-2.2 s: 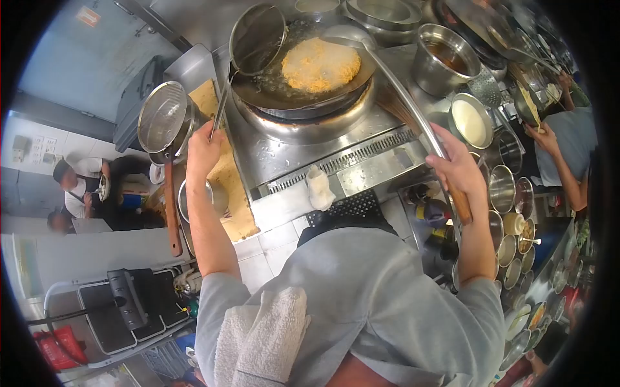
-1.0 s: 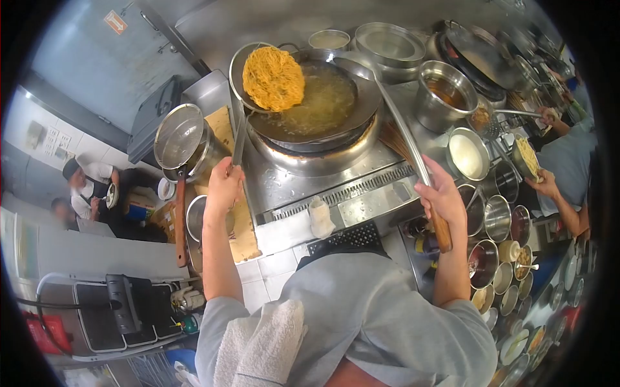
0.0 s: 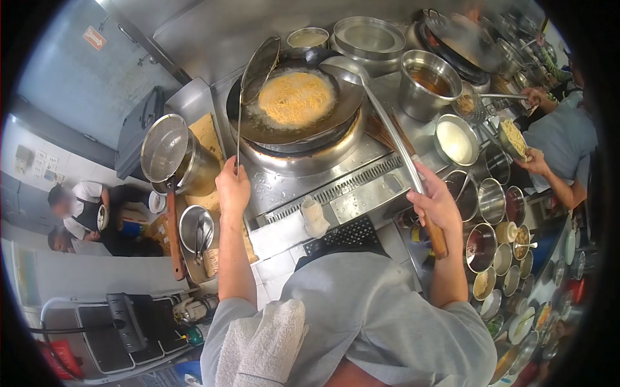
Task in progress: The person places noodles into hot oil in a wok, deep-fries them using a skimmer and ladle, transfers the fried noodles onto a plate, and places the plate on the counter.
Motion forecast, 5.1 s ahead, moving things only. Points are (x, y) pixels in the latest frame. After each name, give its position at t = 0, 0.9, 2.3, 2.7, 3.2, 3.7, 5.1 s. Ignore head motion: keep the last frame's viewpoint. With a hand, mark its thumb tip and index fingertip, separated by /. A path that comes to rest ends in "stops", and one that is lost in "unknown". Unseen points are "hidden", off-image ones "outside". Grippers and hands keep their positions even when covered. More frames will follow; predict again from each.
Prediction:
wire mesh skimmer with metal handle: (259, 71) (277, 73) (281, 81) (287, 84) (269, 72) (276, 76) (290, 78)
long steel ladle with wooden grip: (386, 121) (378, 130) (373, 133) (386, 138) (378, 125) (372, 128) (380, 127)
round cake of yellow noodles: (295, 99) (295, 99) (308, 102) (322, 104) (315, 101) (306, 97) (306, 97)
left hand: (241, 168)/(235, 158) (251, 158)/(247, 148) (257, 175)/(250, 167) (271, 188)/(263, 180) (262, 177)/(252, 168) (261, 176)/(255, 166) (279, 181)/(271, 170)
right hand: (409, 197)/(412, 164) (403, 203)/(406, 169) (402, 192)/(400, 160) (420, 197)/(413, 165) (402, 186)/(401, 155) (390, 188)/(396, 159) (405, 180)/(407, 152)

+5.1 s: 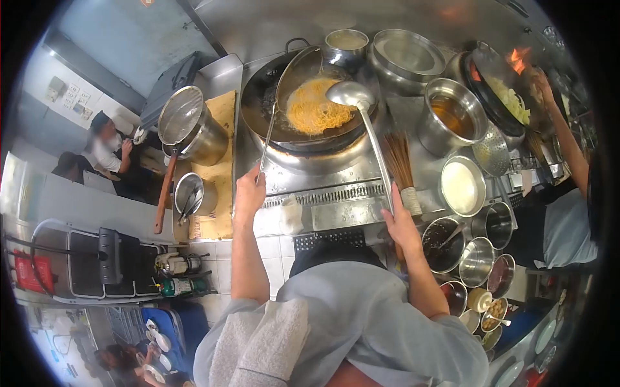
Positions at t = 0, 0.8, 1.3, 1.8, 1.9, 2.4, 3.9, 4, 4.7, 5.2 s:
wire mesh skimmer with metal handle: (298, 79) (284, 73) (285, 72) (272, 72) (274, 74) (294, 65) (271, 70) stops
left hand: (262, 175)/(259, 162) (250, 166)/(251, 156) (257, 155)/(258, 146) (247, 158)/(245, 149) (249, 160)/(248, 151) (261, 151)/(261, 142) (251, 162)/(251, 152) stops
right hand: (385, 211)/(396, 183) (368, 214)/(383, 187) stops

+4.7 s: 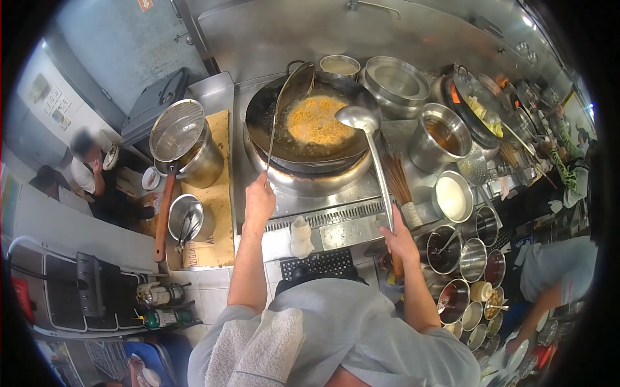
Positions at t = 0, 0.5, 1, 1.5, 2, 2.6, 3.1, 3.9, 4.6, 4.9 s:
wire mesh skimmer with metal handle: (294, 89) (296, 90) (296, 90) (296, 90) (295, 90) (295, 90) (295, 90) (292, 92) (290, 92) (278, 93)
left hand: (267, 184)/(265, 171) (267, 184)/(265, 171) (266, 186)/(265, 171) (266, 185)/(264, 172) (266, 186)/(265, 173) (266, 186)/(264, 174) (266, 185)/(265, 173) (265, 185)/(264, 175) (260, 176)/(257, 169) (250, 177)/(247, 168)

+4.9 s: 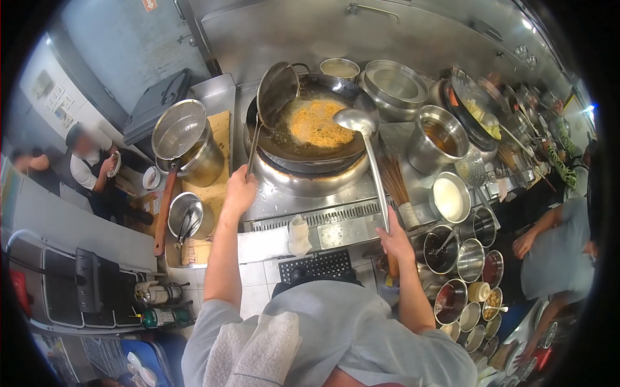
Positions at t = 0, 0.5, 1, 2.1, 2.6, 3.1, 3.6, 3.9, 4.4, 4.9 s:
wire mesh skimmer with metal handle: (278, 94) (286, 113) (297, 121) (269, 105) (278, 91) (282, 81) (295, 81) (271, 87) (259, 94) (264, 97)
long steel ladle with wooden grip: (375, 169) (375, 170) (376, 170) (376, 169) (375, 170) (385, 164) (389, 170) (397, 172) (391, 168) (389, 168)
round cake of yellow noodles: (321, 123) (321, 123) (327, 121) (287, 111) (292, 106) (301, 106) (328, 121) (324, 125) stops
left hand: (250, 175)/(247, 166) (259, 178)/(260, 180) (264, 178)/(269, 177) (232, 173)/(236, 170) (243, 176)/(240, 164) (246, 177)/(247, 173) (249, 179)/(251, 174) (238, 176)/(238, 167) (233, 175)/(236, 170) (235, 179)/(230, 167)
right hand: (378, 231)/(389, 206) (378, 231)/(388, 205) (378, 231)/(389, 205) (378, 231)/(389, 207) (379, 230)/(389, 207) (388, 231)/(399, 207) (394, 238)/(405, 212) (405, 238)/(415, 213) (398, 233)/(408, 208) (394, 231)/(404, 206)

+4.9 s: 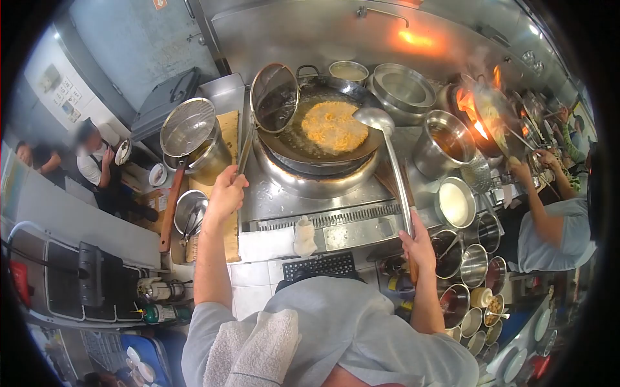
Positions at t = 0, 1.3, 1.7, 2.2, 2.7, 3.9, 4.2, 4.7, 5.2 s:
wire mesh skimmer with metal handle: (274, 98) (292, 109) (287, 110) (282, 109) (277, 108) (279, 110) (280, 111) (263, 99) (299, 99)
long steel ladle with wooden grip: (396, 171) (390, 169) (387, 169) (385, 169) (383, 171) (380, 173) (380, 175) (385, 170) (378, 132)
left hand: (244, 178)/(239, 166) (265, 190)/(266, 188) (259, 184)/(260, 186) (256, 183)/(257, 180) (255, 187)/(253, 177) (254, 195)/(251, 182) (256, 195)/(254, 182) (247, 192)/(244, 180) (268, 206)/(271, 195)
right hand: (400, 234)/(410, 210) (399, 228)/(404, 206) (394, 229)/(401, 206) (389, 231)/(398, 206) (383, 230)/(394, 207) (378, 233)/(391, 209) (380, 234)/(393, 209) (387, 228)/(397, 206) (387, 176)/(390, 153)

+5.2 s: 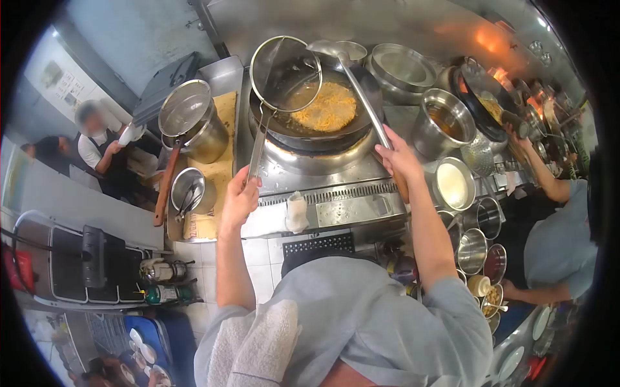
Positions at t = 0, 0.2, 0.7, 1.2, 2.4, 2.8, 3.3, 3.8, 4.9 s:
wire mesh skimmer with metal handle: (286, 74) (286, 78) (292, 69) (282, 92) (289, 87) (287, 85) (288, 86) (287, 85) (280, 85)
long steel ladle with wooden grip: (368, 106) (368, 128) (384, 127) (385, 135) (384, 149) (385, 149) (383, 151) (377, 151) (375, 154)
round cake of yellow noodles: (324, 106) (324, 106) (324, 106) (324, 106) (316, 81) (311, 79) (311, 79) (312, 80) (301, 78)
left hand: (255, 179)/(259, 168) (256, 180)/(259, 172) (262, 179)/(265, 168) (251, 156)/(253, 152) (276, 176)/(278, 172) (281, 178)/(284, 170) (281, 179)/(285, 170) (281, 179)/(284, 171) (287, 179)/(288, 174)
right hand: (377, 150)/(381, 127) (382, 170)/(384, 147) (394, 170)/(397, 149) (386, 192)/(394, 171) (380, 215)/(395, 191) stops

